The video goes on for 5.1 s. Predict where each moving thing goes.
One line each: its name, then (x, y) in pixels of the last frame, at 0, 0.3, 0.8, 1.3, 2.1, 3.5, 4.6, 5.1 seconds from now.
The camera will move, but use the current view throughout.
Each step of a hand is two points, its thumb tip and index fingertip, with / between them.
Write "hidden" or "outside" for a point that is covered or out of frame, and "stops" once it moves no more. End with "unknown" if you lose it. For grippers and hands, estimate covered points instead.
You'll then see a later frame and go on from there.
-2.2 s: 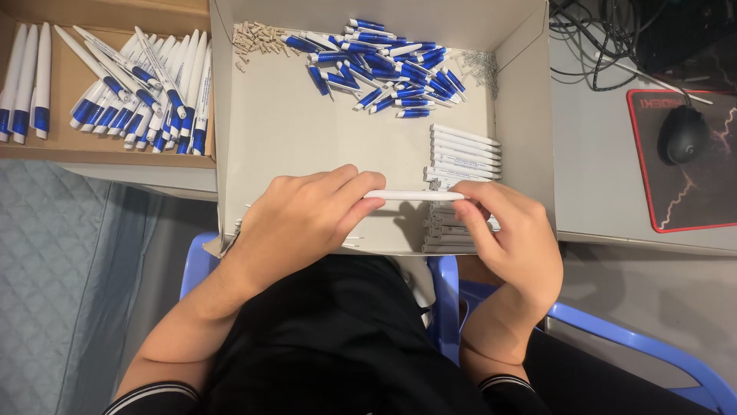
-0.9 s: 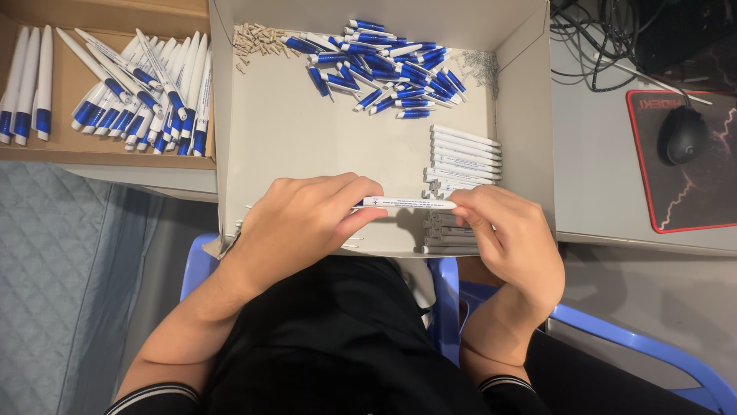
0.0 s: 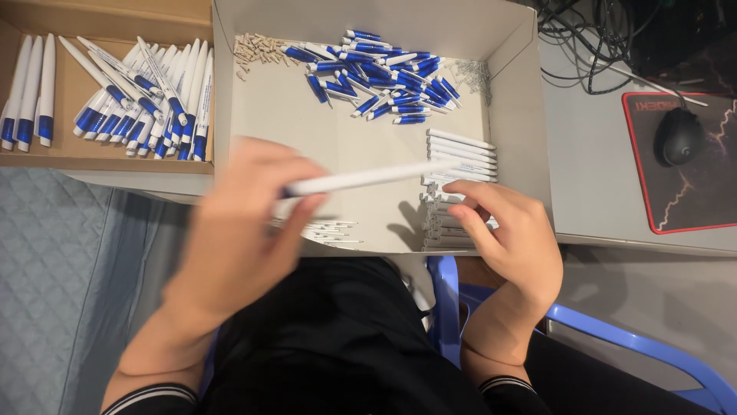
white pen with blue cap: (351, 180) (132, 57) (159, 89) hidden hidden (163, 84) stops
left hand: (316, 192)/(324, 178) (138, 75)/(127, 71) (169, 96)/(147, 94) (186, 52)/(170, 49) (227, 62)/(235, 76) (330, 204)/(319, 207) (378, 153)/(372, 158) (376, 165)/(372, 167)
right hand: (455, 206)/(449, 194) (457, 201)/(448, 201) (456, 202)/(448, 201) (456, 201)/(448, 204) (456, 205)/(447, 205) (455, 200)/(444, 197) (482, 77)/(485, 99) (473, 84)/(470, 90)

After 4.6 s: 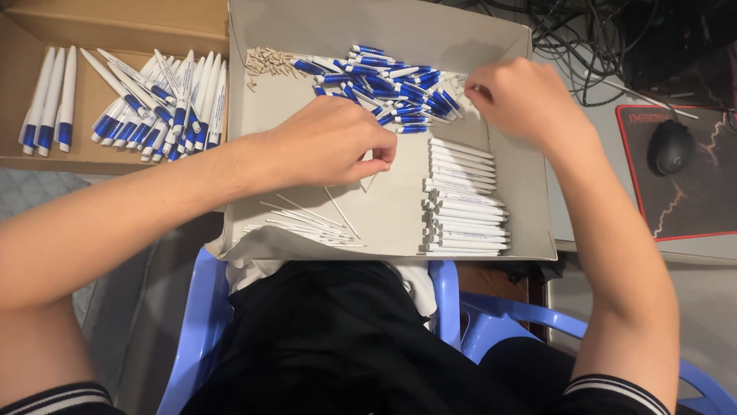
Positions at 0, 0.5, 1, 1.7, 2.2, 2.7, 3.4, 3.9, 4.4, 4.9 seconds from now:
thin white ink refill: (373, 175) (373, 182) (373, 182) (374, 186) (383, 180) (384, 179) (386, 180) (386, 178) (385, 178) (389, 152)
small metal spring: hidden hidden hidden hidden (400, 170) (400, 168) (401, 168) (402, 168) (405, 160) (409, 151)
left hand: (384, 159)/(378, 164) (382, 171)/(377, 173) (382, 175)/(377, 174) (380, 180)/(377, 178) (372, 174)/(373, 181) (368, 174)/(371, 182) (362, 171)/(368, 184) (366, 173)/(366, 183) (361, 174)/(363, 186) (378, 152)/(373, 154)
right hand: (482, 88)/(486, 109) (473, 95)/(471, 100) (478, 100)/(486, 96) (426, 153)/(423, 152) (418, 171)/(412, 169) (419, 170)/(414, 169) (422, 166)/(418, 169) (421, 166)/(423, 170) (412, 172)/(414, 177) (424, 152)/(421, 150)

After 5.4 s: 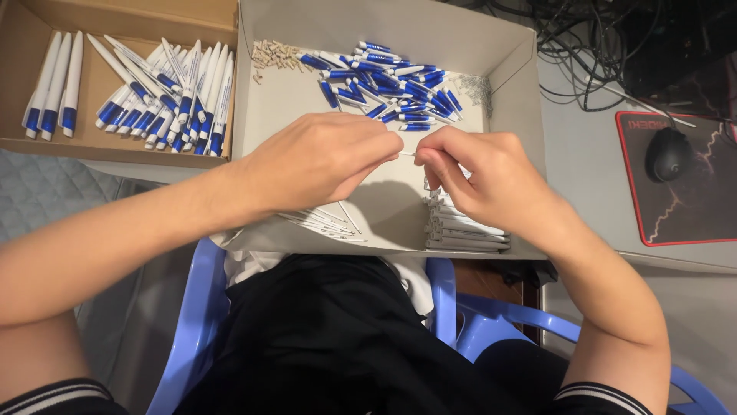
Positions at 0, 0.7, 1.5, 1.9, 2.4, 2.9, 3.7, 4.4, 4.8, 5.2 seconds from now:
thin white ink refill: (403, 153) (351, 130) (355, 136) (365, 144) hidden hidden hidden hidden hidden hidden
small metal spring: (399, 140) (380, 134) (388, 140) hidden hidden hidden hidden hidden hidden hidden
white pen barrel: hidden (461, 144) (424, 153) (415, 162) (407, 162) (403, 178) stops
small beige plastic insert: hidden hidden hidden hidden hidden hidden hidden (401, 151) (411, 172) (411, 172)
left hand: (380, 152)/(375, 159) (337, 129)/(345, 133) (341, 134)/(351, 138) (356, 143)/(361, 145) (346, 129)/(366, 99) (275, 67)/(282, 78) (245, 68)/(262, 81) (394, 154)/(394, 154) (406, 174)/(405, 173) (405, 173)/(406, 173)
right hand: (429, 153)/(425, 164) (465, 145)/(458, 138) (423, 164)/(429, 156) (413, 169)/(410, 158) (407, 171)/(404, 167) (400, 191)/(396, 181) (401, 191)/(393, 187) (399, 191)/(393, 186) (399, 192)/(401, 188) (399, 191)/(402, 190)

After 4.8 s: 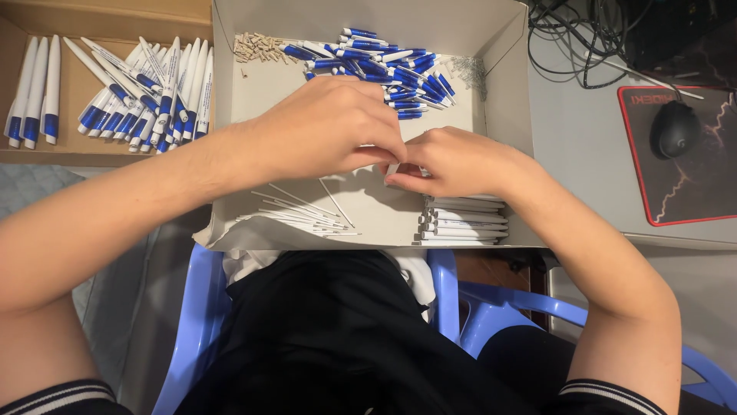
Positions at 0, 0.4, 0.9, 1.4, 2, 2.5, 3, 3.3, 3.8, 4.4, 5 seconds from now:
white pen barrel: (391, 171) (391, 171) (391, 171) (391, 170) (392, 170) (393, 170) (391, 168) (391, 169) (407, 125) (404, 128) (420, 152)
blue pen cap with white clip: hidden hidden hidden hidden hidden hidden hidden hidden (390, 38) (370, 102) (365, 149)
left hand: (396, 163)/(394, 162) (395, 162)/(395, 162) (390, 150)/(400, 159) (389, 149)/(399, 161) (392, 163)/(389, 169) (381, 165)/(404, 161) (383, 51)/(386, 48) (374, 49)/(364, 55) (367, 34)/(366, 30) (356, 96)/(360, 93) (355, 160)/(373, 150)
right hand: (391, 182)/(394, 178) (391, 182)/(394, 180) (390, 184)/(400, 185) (389, 183)/(404, 185) (394, 182)/(411, 185) (391, 184)/(417, 186) (389, 181)/(387, 181) (390, 181)/(386, 180) (403, 139)/(419, 152) (403, 139)/(429, 147) (407, 157)/(409, 164)

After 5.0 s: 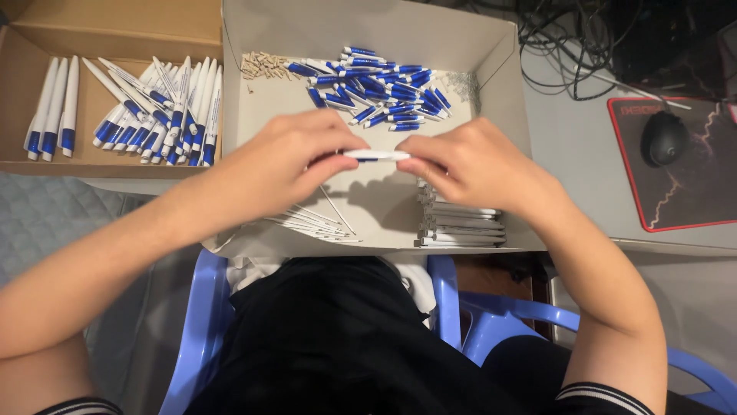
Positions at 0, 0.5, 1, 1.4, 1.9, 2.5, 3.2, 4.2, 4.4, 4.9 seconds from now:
white pen barrel: (417, 158) (405, 186) (400, 176) stops
blue pen cap with white clip: (364, 156) (356, 184) (349, 174) (341, 182) (344, 176) (343, 182) hidden hidden hidden (343, 186)
left hand: (354, 166)/(371, 156) (357, 195)/(375, 176) (352, 181)/(347, 181) (356, 191)/(352, 173) (349, 176)/(350, 174) (367, 192)/(351, 172) (352, 179)/(353, 176) (358, 186)/(356, 177) (356, 183)/(355, 179) (367, 196)/(358, 174)
right hand: (404, 163)/(407, 170) (394, 190)/(399, 184) (440, 186)/(430, 172) (438, 177)/(427, 170) (438, 175)/(423, 172) (441, 178)/(432, 172) (437, 180)/(431, 167) (433, 181)/(430, 173) (437, 182)/(435, 172) (438, 179)/(435, 175)

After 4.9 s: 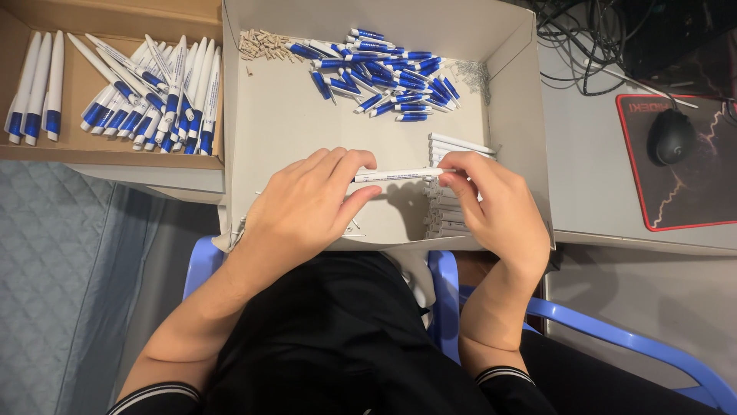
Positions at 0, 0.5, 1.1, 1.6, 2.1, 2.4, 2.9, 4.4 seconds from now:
white pen barrel: (404, 174) (407, 175) (403, 177) (411, 177) (405, 178) (406, 182) (408, 182) (146, 27)
blue pen cap with white clip: (350, 180) (350, 180) (351, 181) hidden hidden hidden hidden (101, 92)
left hand: (375, 192)/(366, 169) (367, 182)/(367, 174) (375, 192)/(366, 173) (369, 186)/(368, 177) (376, 196)/(367, 176) (373, 191)/(367, 182) (368, 187)/(363, 189) (122, 70)/(116, 62)
right hand: (448, 175)/(445, 171) (445, 176)/(442, 176) (448, 176)/(443, 187) (441, 181)/(440, 175) (444, 178)/(439, 178) (444, 178)/(441, 188) (438, 184)/(438, 182) (440, 176)/(435, 171)

